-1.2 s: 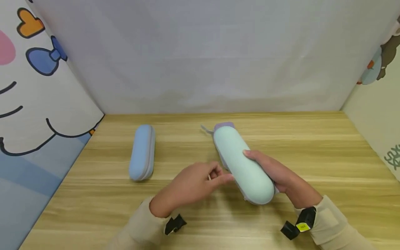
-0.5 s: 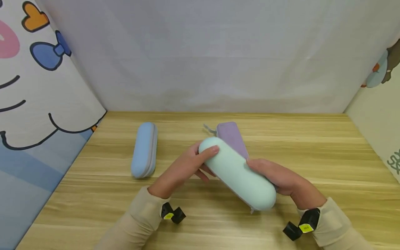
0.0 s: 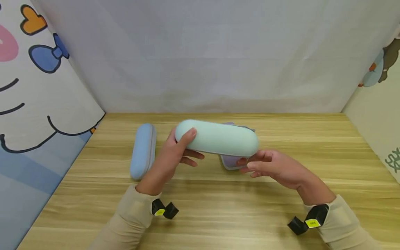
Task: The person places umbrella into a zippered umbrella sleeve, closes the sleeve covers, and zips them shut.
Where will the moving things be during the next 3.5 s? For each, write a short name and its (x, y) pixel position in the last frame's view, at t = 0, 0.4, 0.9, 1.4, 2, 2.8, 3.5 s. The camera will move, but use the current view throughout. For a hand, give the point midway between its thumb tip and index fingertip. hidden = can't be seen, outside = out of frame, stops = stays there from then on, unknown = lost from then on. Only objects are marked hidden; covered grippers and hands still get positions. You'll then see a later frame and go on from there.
mint green zippered case: (217, 138) (215, 137) (217, 140) (220, 147) (228, 157) (248, 172) (314, 149)
left hand: (191, 129) (190, 130) (191, 130) (195, 133) (201, 143) (215, 150) (211, 150)
right hand: (239, 159) (241, 160) (253, 154) (255, 148) (258, 151) (245, 163) (308, 141)

